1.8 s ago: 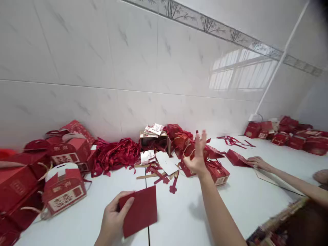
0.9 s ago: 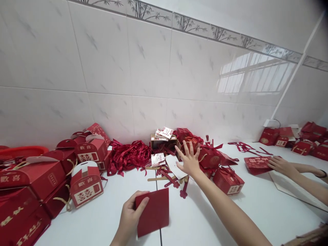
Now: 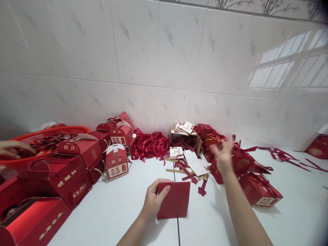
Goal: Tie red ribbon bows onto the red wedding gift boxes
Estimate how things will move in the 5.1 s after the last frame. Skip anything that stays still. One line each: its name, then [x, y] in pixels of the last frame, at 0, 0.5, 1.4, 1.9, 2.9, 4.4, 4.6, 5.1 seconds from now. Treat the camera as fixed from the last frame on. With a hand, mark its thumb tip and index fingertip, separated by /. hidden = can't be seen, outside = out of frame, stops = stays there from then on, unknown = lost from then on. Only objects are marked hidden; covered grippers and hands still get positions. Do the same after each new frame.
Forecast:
flat-topped red gift box: [174, 200] [173, 200] [173, 197] [173, 199] [170, 206] [166, 227] outside outside
white printed wedding card: [176, 152] [176, 152] [175, 153] [184, 164] [171, 197] [166, 211] [157, 239] outside
left hand: [168, 185]/[170, 185] [169, 185]/[170, 186] [168, 185]/[170, 185] [169, 184]/[170, 183] [165, 187]/[167, 175] [160, 195]/[160, 193] [152, 220]/[152, 204] outside
right hand: [212, 147]/[219, 133] [179, 154]/[179, 157] [180, 146]/[183, 148] [186, 152]/[186, 159] [177, 182]/[178, 185] [172, 194]/[175, 193] [164, 213]/[168, 212] outside

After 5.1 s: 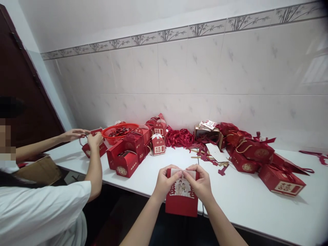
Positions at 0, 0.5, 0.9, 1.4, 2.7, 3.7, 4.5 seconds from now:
flat-topped red gift box: [182, 199] [180, 204] [180, 202] [186, 195] [189, 175] [194, 183] [182, 191]
white printed wedding card: [182, 186] [180, 190] [180, 189] [186, 182] [189, 170] [196, 179] [188, 191]
short red ribbon: hidden hidden hidden hidden [205, 153] [189, 158] [195, 179]
left hand: [182, 172]/[182, 173] [182, 175]/[180, 176] [182, 175]/[180, 177] [185, 171]/[183, 169] [187, 164]/[188, 167] [194, 176]/[196, 175] [191, 186]/[194, 184]
right hand: [184, 172]/[187, 172] [183, 174]/[187, 175] [184, 174]/[186, 175] [188, 168]/[190, 171] [207, 150]/[205, 148] [198, 160]/[195, 158] [196, 176]/[196, 176]

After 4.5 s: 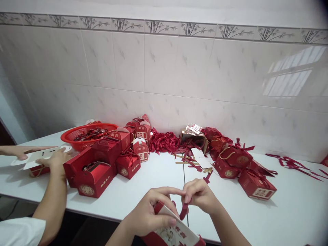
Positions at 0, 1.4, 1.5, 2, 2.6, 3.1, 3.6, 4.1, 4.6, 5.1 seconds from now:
flat-topped red gift box: [167, 234] [166, 205] [166, 207] [167, 207] [168, 206] [170, 206] [167, 205] [167, 203] [166, 205] [170, 206]
white printed wedding card: [176, 231] [168, 191] [169, 194] [170, 195] [170, 196] [171, 197] [168, 195] [168, 192] [165, 199] [171, 202]
short red ribbon: [183, 210] [177, 194] [174, 190] [175, 191] [176, 191] [169, 198] [169, 187] [169, 185] [162, 183] [169, 195]
left hand: [179, 223]/[182, 218] [167, 181]/[167, 183] [169, 184]/[170, 184] [170, 185]/[173, 184] [171, 191]/[172, 177] [166, 187]/[170, 188] [166, 183]/[165, 188] [162, 193]/[162, 182] [153, 172]/[151, 170] [170, 191]/[175, 189]
right hand: [185, 204]/[185, 205] [183, 191]/[180, 193] [180, 188]/[175, 190] [177, 189]/[173, 190] [180, 190]/[177, 189] [179, 189]/[180, 184] [173, 186]/[173, 181] [172, 185]/[176, 186] [170, 191]/[175, 191] [175, 202]/[180, 198]

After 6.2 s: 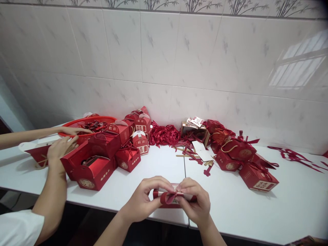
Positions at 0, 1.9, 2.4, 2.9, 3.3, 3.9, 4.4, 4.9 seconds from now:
flat-topped red gift box: [172, 200] [232, 140] [254, 154] hidden hidden hidden hidden hidden
white printed wedding card: [173, 195] [236, 137] hidden hidden hidden hidden hidden hidden
short red ribbon: [170, 197] [247, 136] hidden hidden hidden hidden hidden hidden
small red gift box with cord handles: [128, 158] [128, 158] [128, 158] [128, 158] [130, 158] [154, 173] [162, 179] [165, 181]
left hand: [168, 199]/[175, 194] [160, 175]/[156, 160] [147, 176]/[145, 166] [122, 162]/[105, 155] [133, 160]/[123, 152] [154, 177]/[151, 168] [161, 183]/[153, 167] [161, 181]/[159, 173]
right hand: [179, 197]/[182, 194] [246, 145]/[249, 144] [251, 134]/[253, 136] [252, 130]/[248, 132] [207, 140]/[204, 137] [169, 169]/[168, 162] [184, 179]/[183, 180] [186, 175]/[183, 169]

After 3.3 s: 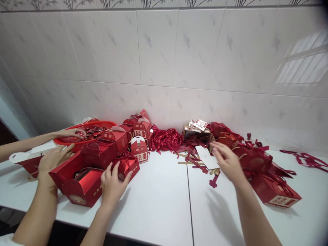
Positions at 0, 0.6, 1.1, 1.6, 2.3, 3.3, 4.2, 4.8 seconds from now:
small red gift box with cord handles: [128, 167] [153, 186] [162, 195] [165, 196] [163, 193] [163, 193] [169, 201] [166, 201]
long red satin ribbon: hidden hidden hidden hidden [188, 156] [266, 155] [205, 195] [180, 187]
left hand: [129, 171]/[119, 162] [153, 193]/[149, 180] [160, 199]/[152, 179] [161, 198]/[158, 187] [149, 188]/[150, 181] [152, 188]/[151, 175] [169, 189]/[173, 187] [162, 186]/[162, 183]
right hand: [213, 150]/[209, 145] [170, 183]/[168, 174] [187, 199]/[186, 199] [189, 191]/[185, 183] [181, 162]/[182, 161] [273, 152]/[261, 159] [179, 181]/[178, 179] [176, 182]/[173, 183]

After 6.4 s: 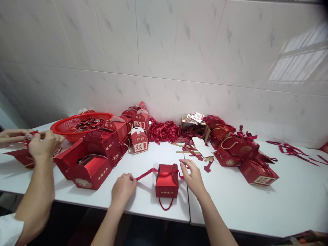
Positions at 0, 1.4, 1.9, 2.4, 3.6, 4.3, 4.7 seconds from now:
long red satin ribbon: [156, 170] [168, 173] [168, 174] [168, 173] [167, 167] [168, 164] [176, 146]
left hand: [138, 179]/[134, 182] [162, 168]/[157, 174] [160, 170]/[156, 178] [155, 186]/[156, 189] [138, 148]/[136, 147] [156, 136]/[158, 136] [177, 144]/[168, 125]
right hand: [181, 164]/[177, 161] [182, 169]/[187, 173] [181, 174]/[184, 178] [182, 180]/[184, 196] [198, 151]/[197, 149] [188, 138]/[184, 138] [180, 138]/[177, 139]

